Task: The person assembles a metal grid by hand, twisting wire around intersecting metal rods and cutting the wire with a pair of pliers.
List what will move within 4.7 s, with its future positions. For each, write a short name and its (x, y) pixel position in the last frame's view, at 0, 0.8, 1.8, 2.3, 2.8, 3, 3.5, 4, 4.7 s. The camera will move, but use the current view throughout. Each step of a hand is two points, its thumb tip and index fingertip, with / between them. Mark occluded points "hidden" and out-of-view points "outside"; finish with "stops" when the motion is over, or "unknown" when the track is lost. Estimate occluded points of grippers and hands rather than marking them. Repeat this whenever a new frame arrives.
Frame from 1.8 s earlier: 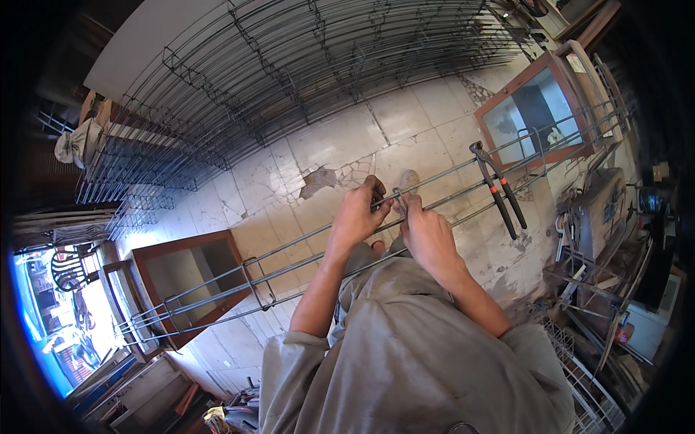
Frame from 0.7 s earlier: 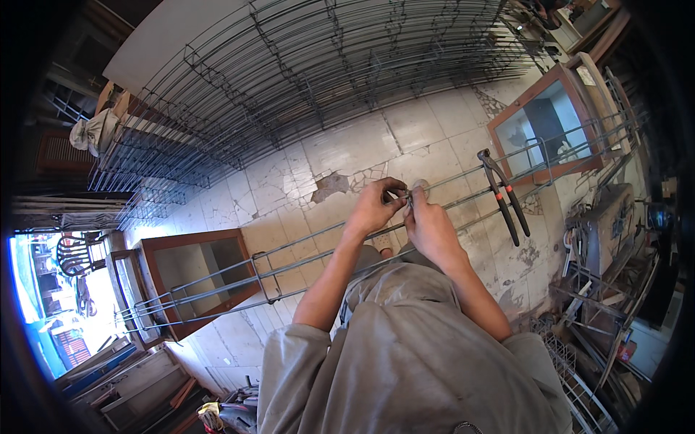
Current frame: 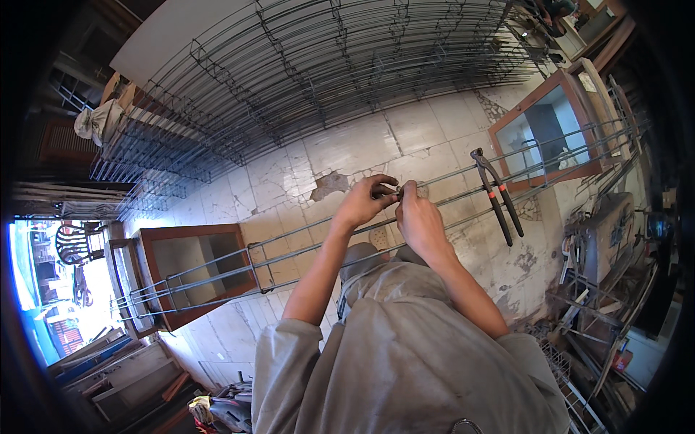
right hand: (402, 209)/(410, 191) (407, 193)/(409, 192) (411, 203)/(413, 199) (414, 197)/(417, 197) (410, 199)/(413, 198) (413, 189)/(413, 180) (403, 171)/(398, 153) (405, 172)/(399, 164) (423, 192)/(423, 185)

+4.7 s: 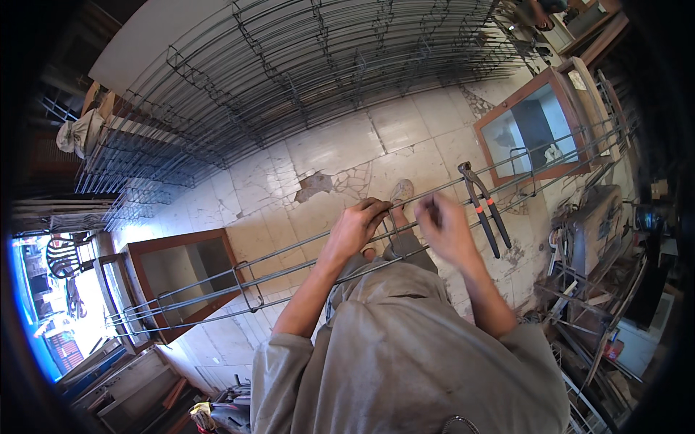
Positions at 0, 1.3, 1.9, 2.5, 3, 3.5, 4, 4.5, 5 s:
right hand: (409, 209)/(409, 201) (401, 223)/(395, 210) (400, 223)/(402, 215) (406, 227)/(406, 214) (414, 223)/(412, 211) (401, 222)/(400, 214) (396, 210)/(395, 203) (388, 206)/(393, 195) (395, 212)/(393, 202)

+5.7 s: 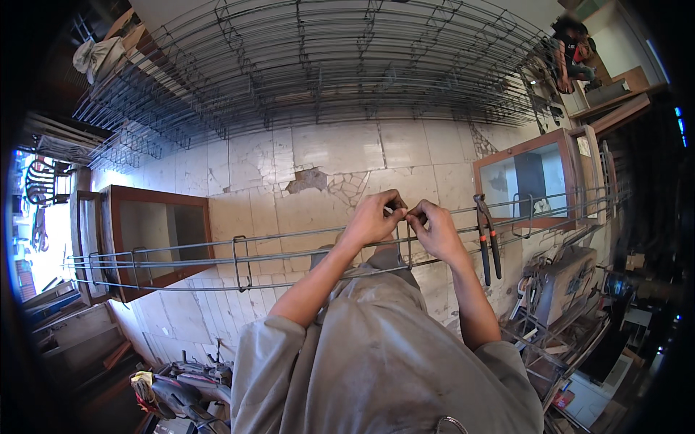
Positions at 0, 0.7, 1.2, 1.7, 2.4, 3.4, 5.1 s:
black pliers with orange bands: (488, 235) (488, 235) (488, 235) (488, 235) (488, 235) (486, 232) (445, 205)
left hand: (403, 212)/(398, 208) (406, 209)/(406, 205) (387, 196)/(384, 189) (372, 232)/(372, 229) (379, 245)/(377, 242) (394, 227)/(391, 220) (396, 240)/(393, 233)
right hand: (411, 217)/(414, 215) (404, 224)/(412, 217) (422, 216)/(411, 211) (430, 211)/(418, 210) (425, 217)/(425, 211) (483, 247)/(490, 239) (460, 221)/(468, 203)

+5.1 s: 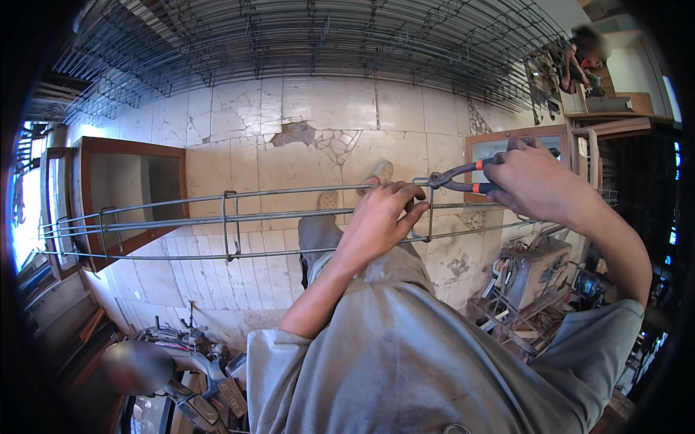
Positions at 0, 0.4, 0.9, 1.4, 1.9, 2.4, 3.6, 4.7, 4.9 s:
black pliers with orange bands: (478, 177) (478, 178) (481, 178) (475, 172) (484, 186) (486, 183) (483, 188) stops
left hand: (422, 208)/(416, 200) (447, 198)/(443, 158) (467, 187)/(477, 164) (490, 185)/(484, 152) (497, 201)/(495, 160) (500, 192)/(495, 156) (507, 209)/(511, 161) (501, 216)/(511, 175) (505, 214)/(508, 165)
right hand: (496, 197)/(503, 180) (493, 197)/(503, 186) (500, 186)/(512, 176) (510, 187)/(493, 154) (510, 204)/(528, 189) (526, 191)/(503, 173) (519, 203)/(527, 195) (520, 210)/(525, 201) (535, 208)/(523, 171)

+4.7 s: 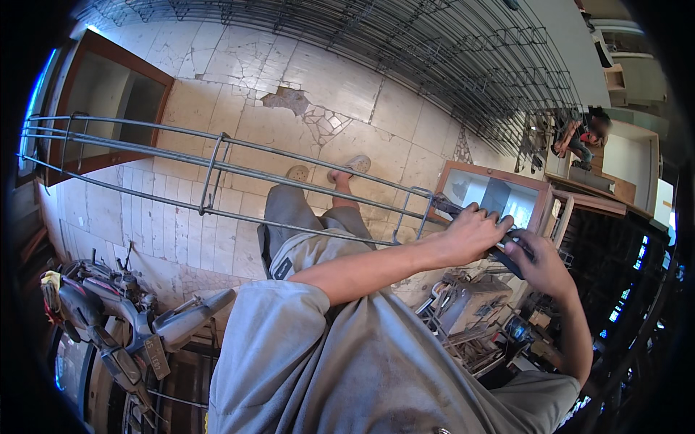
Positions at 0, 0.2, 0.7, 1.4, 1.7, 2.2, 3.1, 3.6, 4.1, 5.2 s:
black pliers with orange bands: (479, 221) (478, 218) (475, 236) (482, 224) (477, 225) (490, 256) (463, 230) (473, 238) (466, 232) (433, 235)
left hand: (482, 247)/(505, 214) (488, 246)/(505, 204) (430, 214)/(440, 182) (415, 199)/(417, 194) (415, 201)/(418, 196) (399, 197)/(412, 185) (389, 186)/(395, 161) (385, 247)/(384, 224) (386, 239)/(378, 229) (391, 245)/(388, 227)
right hand: (507, 248)/(511, 241) (517, 250)/(521, 215) (511, 244)/(488, 259) (498, 252)/(483, 245) (493, 256)/(478, 247) (494, 293)/(478, 277) (444, 254)/(460, 248) (452, 267)/(473, 255) (447, 265)/(475, 248) (415, 276)/(448, 251)

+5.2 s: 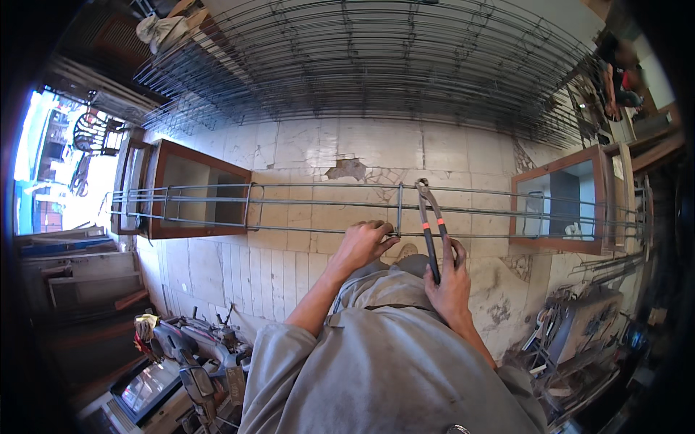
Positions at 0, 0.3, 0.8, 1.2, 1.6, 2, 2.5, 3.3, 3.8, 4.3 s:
black pliers with orange bands: (433, 224) (460, 227) (406, 226) (291, 206) (278, 215) (284, 211) (282, 209) (321, 183) (317, 189) (330, 213)
left hand: (398, 243)/(393, 228) (406, 220)/(399, 185) (252, 238)/(236, 227) (270, 249)/(259, 225) (265, 257)/(261, 230) (264, 258)/(261, 229) (264, 260)/(259, 227) (240, 229)/(247, 227) (220, 219)/(234, 218) (230, 217)/(217, 195)
right hand: (432, 270)/(451, 234) (456, 270)/(476, 237) (406, 275)/(426, 234) (302, 248)/(304, 208) (287, 259)/(287, 216) (289, 257)/(291, 213) (288, 254)/(290, 210) (331, 223)/(338, 189) (326, 228)/(334, 194) (330, 256)/(342, 223)

